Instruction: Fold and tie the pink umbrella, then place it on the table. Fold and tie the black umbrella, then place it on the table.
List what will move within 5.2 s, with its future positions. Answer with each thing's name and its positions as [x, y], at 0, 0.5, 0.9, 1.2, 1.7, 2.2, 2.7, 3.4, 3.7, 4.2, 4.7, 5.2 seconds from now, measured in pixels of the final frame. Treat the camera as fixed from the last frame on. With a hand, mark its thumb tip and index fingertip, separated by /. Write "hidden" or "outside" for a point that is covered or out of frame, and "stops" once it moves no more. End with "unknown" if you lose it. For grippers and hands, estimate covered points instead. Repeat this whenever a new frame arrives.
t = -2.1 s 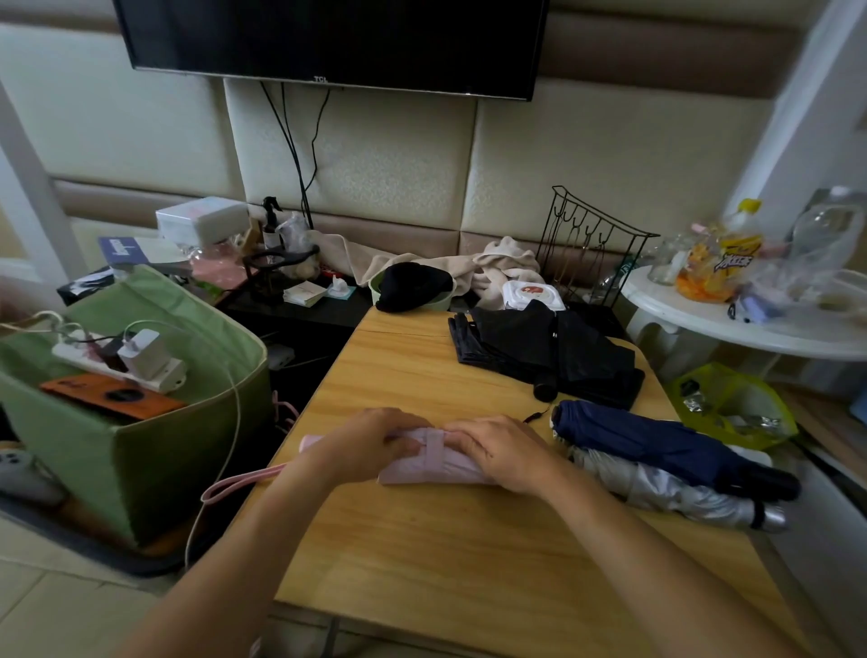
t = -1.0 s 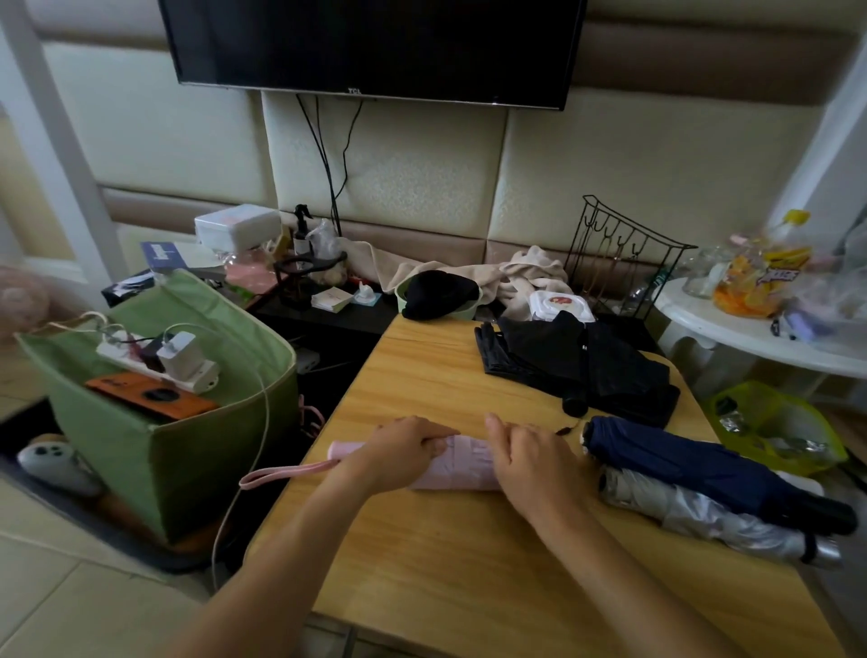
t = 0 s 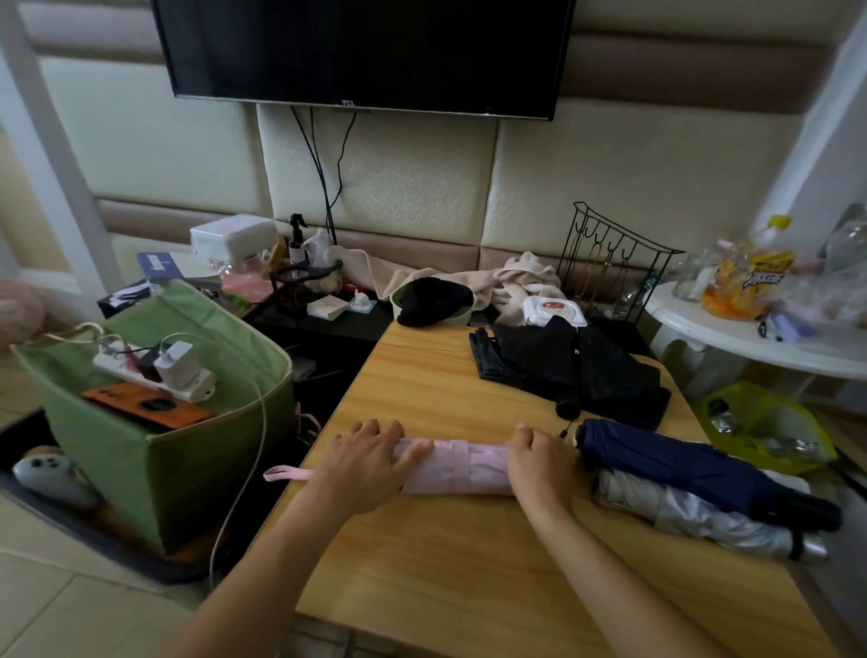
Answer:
pink folding umbrella: [447, 467] [444, 470] [444, 421] [483, 408] [617, 542] [704, 558] [701, 554] [715, 552] stops
black folding umbrella: [573, 369] [573, 369] [573, 369] [573, 369] [573, 369] [573, 369] [573, 369] [569, 361] [483, 366] [433, 426] [439, 426] [437, 412]
left hand: [426, 447]/[403, 439] [418, 497]/[393, 446] [437, 446]/[417, 455] [501, 485]/[509, 493] [569, 537]/[556, 459] [662, 574]/[637, 479] [662, 557]/[659, 485] [496, 461]/[494, 436] [443, 419]/[438, 375] [392, 494]/[392, 456] [405, 468]/[412, 443] [436, 473]/[403, 435]
right hand: [530, 423]/[515, 452] [523, 427]/[511, 457] [518, 365]/[532, 388] [458, 415]/[476, 408] [626, 584]/[599, 503] [712, 508]/[713, 463] [694, 469]/[701, 464] [557, 391]/[565, 370] [520, 406]/[505, 368] [493, 471]/[464, 415] [461, 502]/[453, 441] [466, 398]/[477, 402]

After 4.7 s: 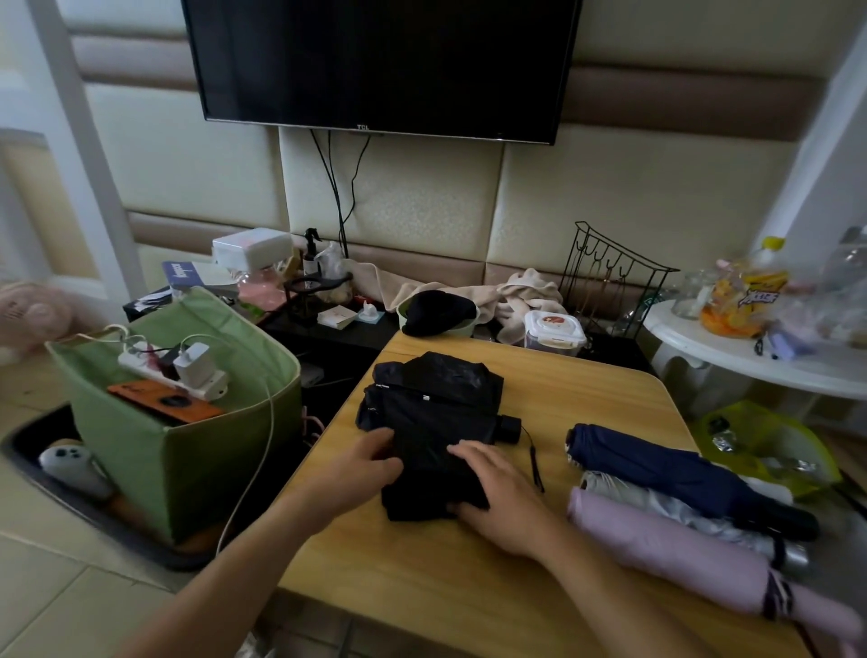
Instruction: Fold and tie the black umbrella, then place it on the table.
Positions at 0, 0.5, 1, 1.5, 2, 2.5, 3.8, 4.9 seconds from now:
black folding umbrella: [433, 426] [432, 414] [434, 414] [432, 401] [431, 411] stops
left hand: [399, 464]/[408, 441] [430, 471]/[400, 435] [396, 418]/[405, 402] [416, 443]/[432, 436] [408, 461]/[417, 429] [421, 498]/[428, 460] [404, 477]/[408, 452] [383, 455]/[372, 449]
right hand: [452, 500]/[447, 442] [461, 402]/[473, 407] [460, 423]/[467, 397] [467, 400]/[469, 384] [453, 426]/[469, 395] [440, 449]/[441, 443] [456, 434]/[463, 444] [435, 469]/[433, 441]

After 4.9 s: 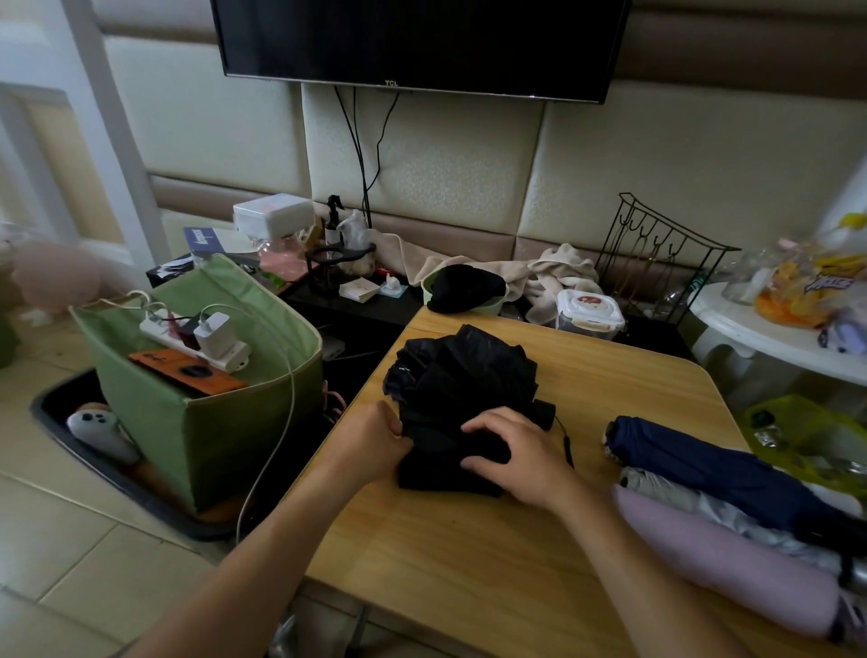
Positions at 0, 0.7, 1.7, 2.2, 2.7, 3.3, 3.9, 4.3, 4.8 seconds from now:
left hand: [408, 439]/[397, 431] [449, 477]/[442, 416] [420, 438]/[404, 387] [461, 462]/[466, 427] [460, 460]/[466, 423] [430, 410]/[397, 380] [425, 435]/[407, 378] [434, 464]/[427, 441] [422, 456]/[449, 447]
right hand: [463, 456]/[461, 426] [457, 472]/[457, 417] [477, 422]/[467, 445] [463, 477]/[463, 422] [506, 378]/[543, 345] [472, 488]/[461, 486] [472, 474]/[466, 457] [442, 438]/[472, 472] [478, 418]/[465, 428]

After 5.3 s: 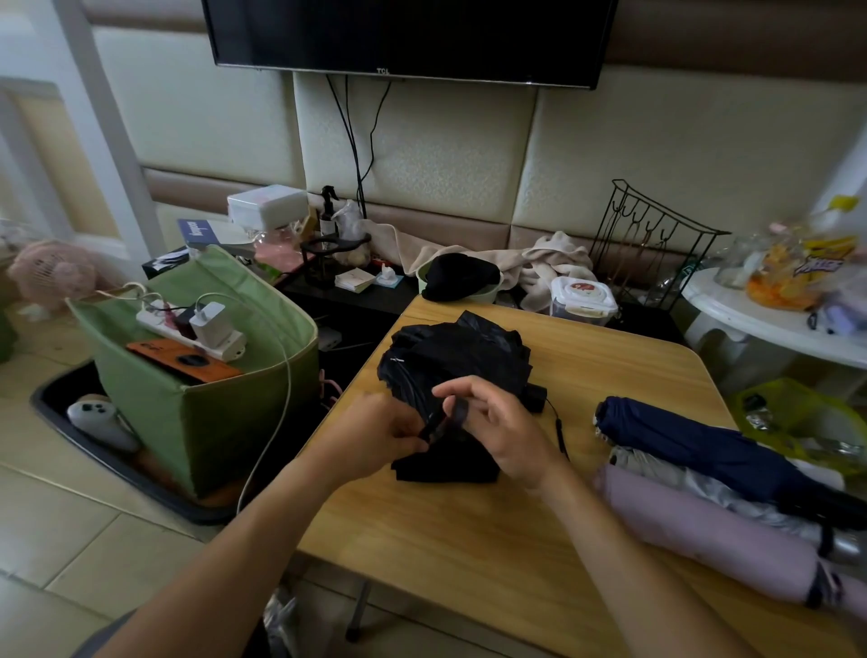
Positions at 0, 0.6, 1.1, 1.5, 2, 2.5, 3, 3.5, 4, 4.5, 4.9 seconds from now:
left hand: [423, 444]/[419, 450] [412, 454]/[427, 467] [427, 436]/[435, 396] [429, 441]/[435, 399] [427, 438]/[428, 397] [417, 379]/[396, 368] [414, 406]/[394, 344] [441, 447]/[458, 415] [425, 463]/[449, 409] [425, 459]/[459, 410] [417, 462]/[471, 437]
right hand: [446, 399]/[436, 396] [456, 446]/[458, 444] [462, 428]/[466, 422] [508, 379]/[518, 366] [476, 397]/[489, 384] [452, 441]/[446, 432] [460, 447]/[449, 446] [453, 445]/[452, 447] [484, 399]/[477, 399] [510, 365]/[521, 358] [476, 358]/[503, 356]

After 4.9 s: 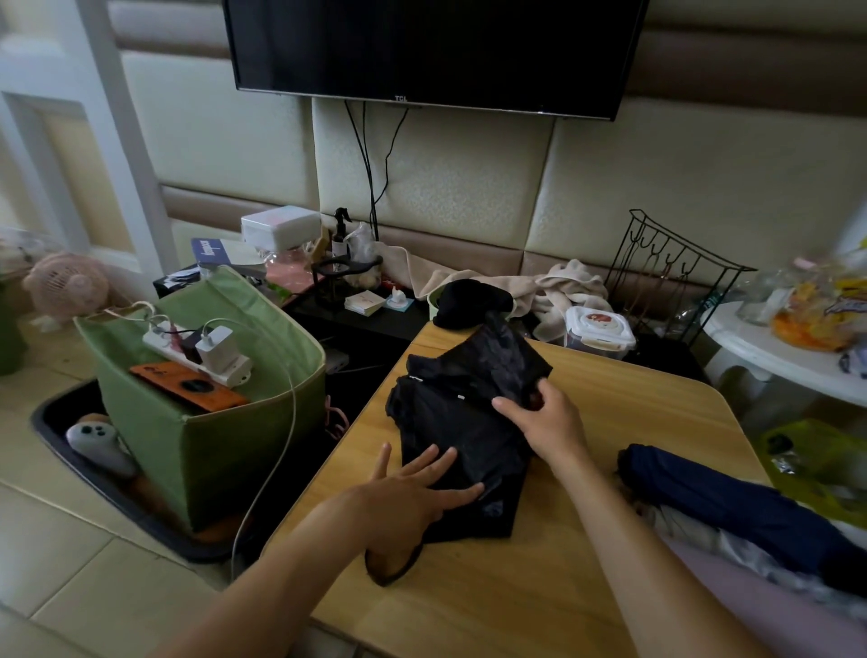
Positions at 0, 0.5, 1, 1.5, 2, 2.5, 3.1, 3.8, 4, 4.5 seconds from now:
black folding umbrella: [467, 421] [465, 428] [467, 430] [470, 429] [468, 426] [467, 420] [463, 444] [468, 451] [462, 450] [459, 448]
left hand: [426, 507]/[484, 482] [435, 412]/[445, 425] [430, 426]/[434, 451] [466, 458]/[487, 435] [493, 527]/[493, 463] [496, 549]/[503, 471] [424, 395]/[411, 407] [422, 443]/[413, 387] [428, 445]/[442, 408] [458, 470]/[488, 438]
right hand: [491, 395]/[518, 392] [500, 452]/[514, 470] [507, 467]/[513, 478] [499, 489]/[501, 490] [524, 411]/[532, 390] [515, 395]/[558, 374] [505, 474]/[500, 459] [492, 474]/[492, 490] [509, 433]/[510, 448] [488, 409]/[498, 391]

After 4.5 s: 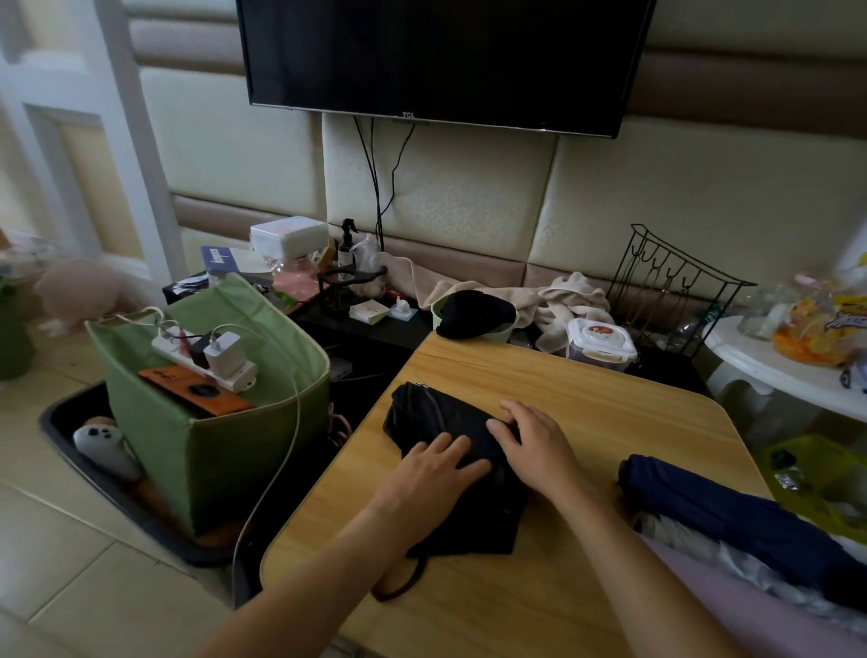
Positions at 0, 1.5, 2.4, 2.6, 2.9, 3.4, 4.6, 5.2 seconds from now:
black folding umbrella: [461, 456] [476, 470] [496, 492] [493, 490] [492, 482] [487, 485] [494, 482] [492, 492]
left hand: [459, 477]/[490, 446] [452, 455]/[462, 420] [491, 477]/[478, 442] [466, 483]/[468, 450] [467, 491]/[473, 459] [445, 492]/[439, 459] [466, 477]/[459, 424] [461, 514]/[457, 484]
right hand: [490, 418]/[499, 400] [494, 453]/[494, 427] [504, 487]/[510, 464] [503, 490]/[501, 463] [499, 491]/[501, 454] [499, 501]/[513, 461] [498, 515]/[517, 483] [526, 514]/[527, 497]

